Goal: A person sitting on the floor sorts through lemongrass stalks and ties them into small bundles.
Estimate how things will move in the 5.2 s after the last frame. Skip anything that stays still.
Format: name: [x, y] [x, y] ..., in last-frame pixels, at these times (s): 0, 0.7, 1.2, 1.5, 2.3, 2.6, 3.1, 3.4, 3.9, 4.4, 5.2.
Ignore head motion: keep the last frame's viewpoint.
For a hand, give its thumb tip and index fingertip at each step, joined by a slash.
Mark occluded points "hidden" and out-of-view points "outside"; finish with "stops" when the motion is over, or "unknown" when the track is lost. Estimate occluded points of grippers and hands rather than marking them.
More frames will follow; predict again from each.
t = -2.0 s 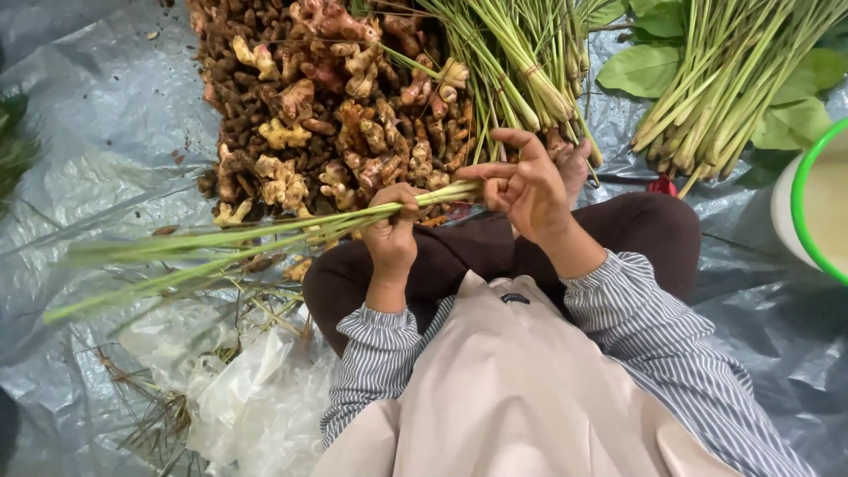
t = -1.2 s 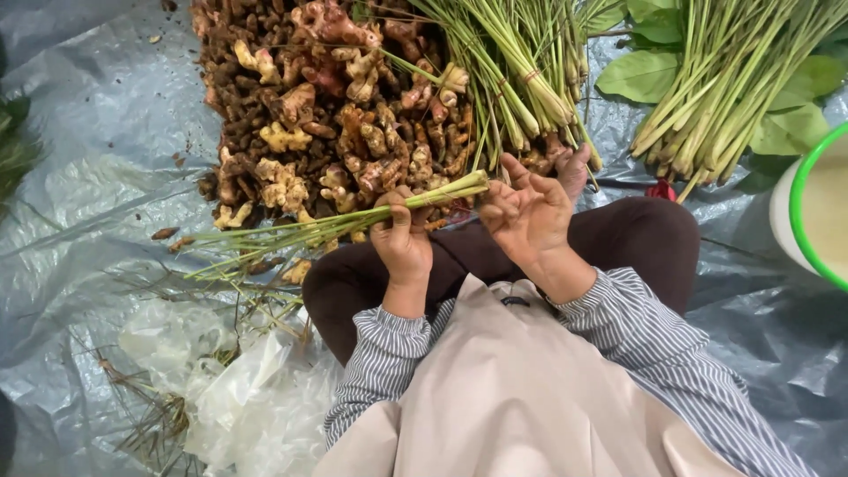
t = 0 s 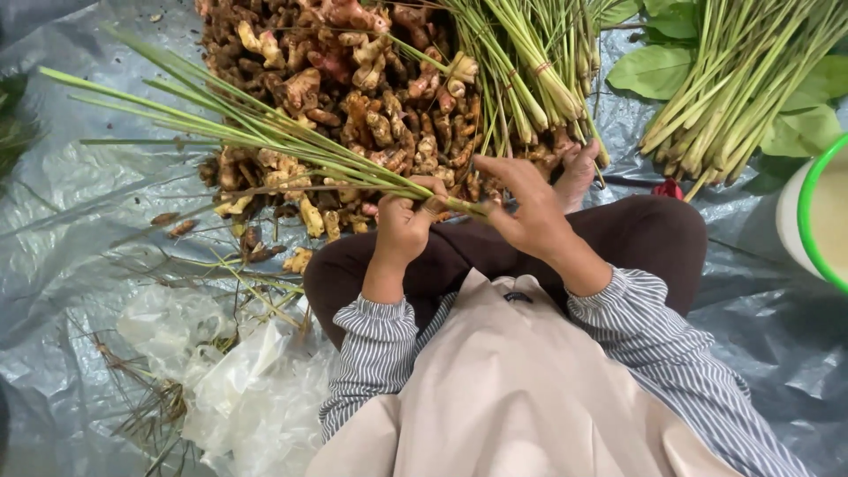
small lemongrass bundle: [318, 151] [370, 105] [398, 98] [419, 96] [408, 97] [409, 96] [410, 91] [521, 48] [517, 15] [520, 23] hidden
left hand: [447, 196]/[448, 199] [451, 183]/[443, 165] [447, 173]/[432, 142] [482, 186]/[473, 158] [462, 176]/[467, 162] [462, 171]/[453, 144] [450, 158]/[440, 127] [435, 155]/[437, 136] [426, 169]/[429, 155] [418, 169]/[421, 150] [442, 175]/[450, 160]
right hand: [486, 201]/[476, 154] [460, 215]/[466, 209] [463, 216]/[465, 215] [467, 210]/[467, 214] [465, 211]/[469, 214] [464, 211]/[467, 214] [466, 205]/[472, 207] [509, 111]/[532, 112] [537, 73]/[563, 65] [652, 109]/[672, 109] [674, 77]/[727, 42]

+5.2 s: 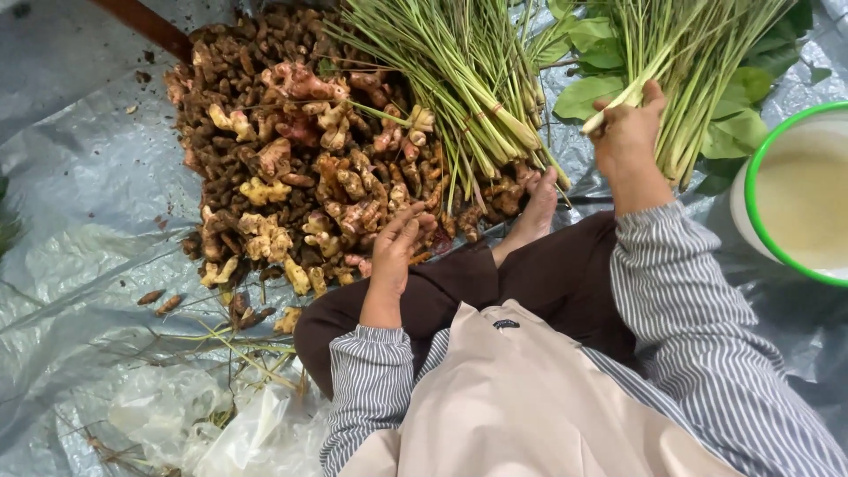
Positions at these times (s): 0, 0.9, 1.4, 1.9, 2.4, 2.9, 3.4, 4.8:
small lemongrass bundle: [652, 69] [405, 120] [356, 147] [341, 163] [335, 177] [330, 170] [329, 165] [329, 178]
left hand: [414, 221]/[420, 206] [451, 203]/[453, 190] [435, 195]/[443, 192] [450, 195]/[446, 195] [467, 204]/[456, 201] [444, 223]/[453, 205] [424, 214]/[430, 208] [411, 226]/[416, 222]
right hand: [610, 112]/[650, 78] [475, 227]/[469, 195] [518, 196]/[466, 211] [493, 201]/[474, 197] [485, 201]/[487, 186] [468, 218]/[463, 235] [493, 210]/[488, 201] [694, 165]/[698, 166]

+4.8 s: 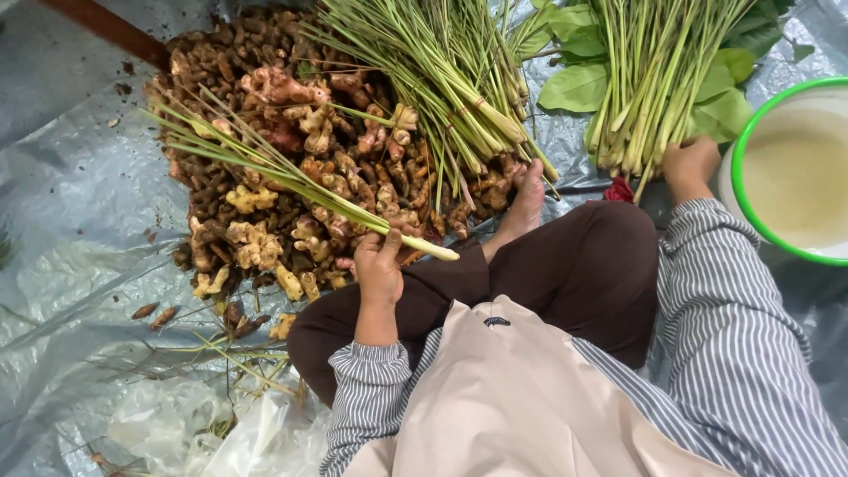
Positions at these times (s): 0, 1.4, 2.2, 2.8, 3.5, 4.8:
small lemongrass bundle: [307, 186] [302, 189] [271, 229] [245, 269] [273, 248] [316, 233]
left hand: [394, 230]/[400, 225] [401, 209]/[407, 205] [385, 230]/[387, 221] [335, 240]/[338, 240] [342, 238]/[347, 235] [383, 243]/[387, 237]
right hand: [677, 150]/[682, 152] [505, 164]/[437, 181] [427, 218]/[432, 231] [426, 239]/[428, 237] [437, 203]/[432, 193] [426, 216]/[426, 215]

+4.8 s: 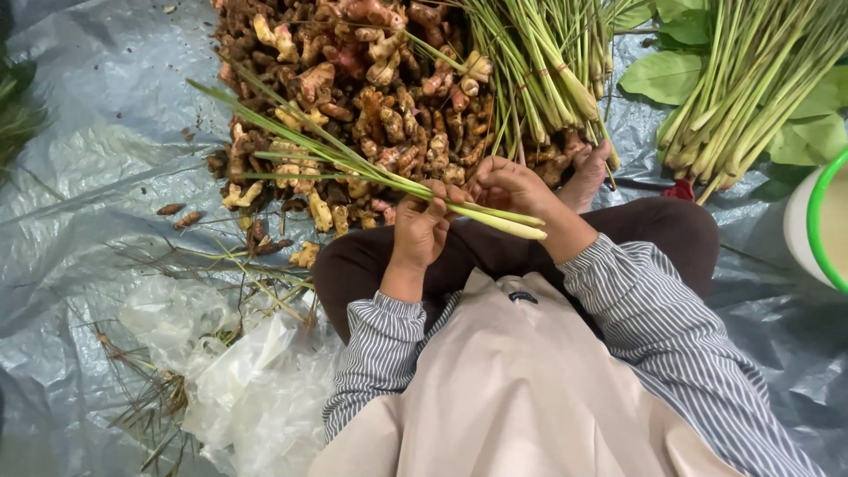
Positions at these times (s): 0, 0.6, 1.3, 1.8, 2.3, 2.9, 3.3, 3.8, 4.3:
small lemongrass bundle: [371, 172] [335, 204] [340, 199] [319, 246] [346, 200] [302, 203] [329, 208] [336, 187] [315, 194]
left hand: [438, 197]/[442, 192] [417, 193]/[419, 192] [393, 190]/[398, 187] [455, 186]/[454, 190] [396, 190]/[400, 187] [450, 188]/[449, 188] [417, 179]/[418, 179] [405, 191]/[410, 189] [420, 192]/[425, 193]
right hand: [485, 178]/[485, 177] [537, 176]/[526, 138] [543, 175]/[529, 158] [467, 251]/[458, 209] [543, 180]/[517, 166] [515, 189]/[509, 138] [477, 251]/[495, 213] [532, 162]/[506, 167] [526, 170]/[514, 144]

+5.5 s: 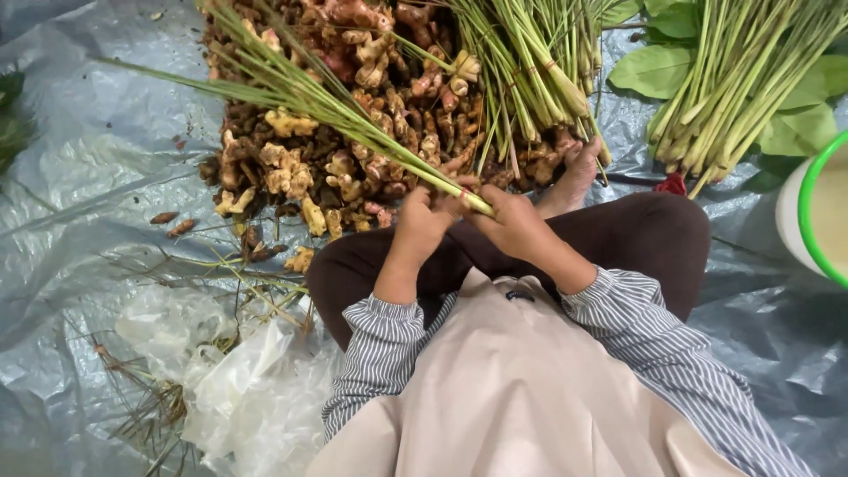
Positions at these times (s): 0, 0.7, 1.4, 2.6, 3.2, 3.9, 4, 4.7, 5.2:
small lemongrass bundle: [351, 126] [403, 108] [428, 107] [394, 109] [396, 114] [531, 40] [522, 41] [523, 40] hidden
left hand: [474, 202]/[462, 169] [465, 195]/[452, 169] [488, 196]/[483, 178] [440, 170]/[444, 153] [480, 179]/[465, 155] [436, 179]/[434, 164] [438, 182]/[436, 167] [435, 186]/[435, 172] [440, 186]/[442, 175]
right hand: [472, 217]/[481, 213] [463, 220]/[480, 227] [468, 219]/[478, 222] [464, 207]/[456, 203] [538, 163]/[486, 160] [554, 93]/[561, 74] [557, 95]/[559, 68] [692, 102]/[706, 106] [688, 126]/[714, 112]

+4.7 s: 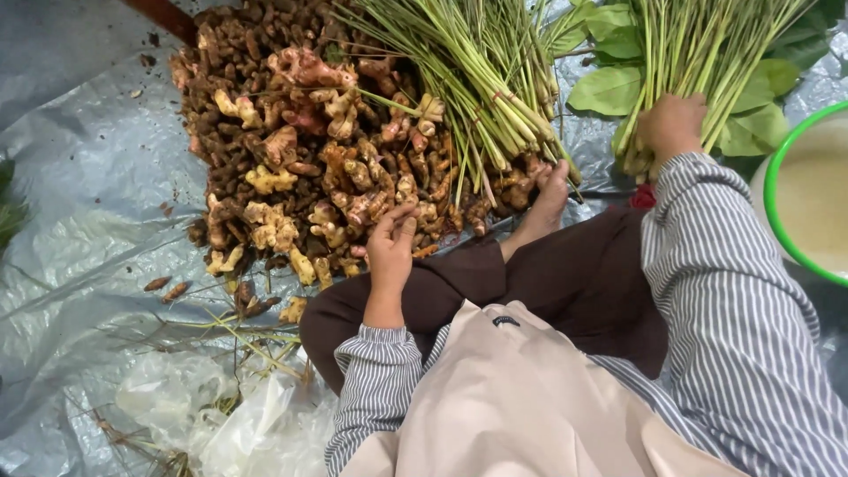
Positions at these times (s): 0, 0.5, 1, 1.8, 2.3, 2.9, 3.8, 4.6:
small bunch of lemongrass stalks: hidden [708, 67] [695, 69] [462, 115] [447, 118] [435, 123] [421, 122] [427, 125]
left hand: [413, 221]/[412, 208] [417, 220]/[419, 210] [427, 220]/[431, 211] [495, 240]/[498, 238] [485, 237]/[489, 229] [486, 237]/[490, 233] [495, 223]/[496, 218] [485, 220]/[487, 212]
right hand: [652, 116]/[666, 118] [653, 137]/[675, 122] [665, 114]/[672, 103] [661, 142]/[674, 140] [686, 157]/[703, 144] [645, 127]/[638, 132] [577, 169]/[575, 178] [609, 132]/[607, 121]

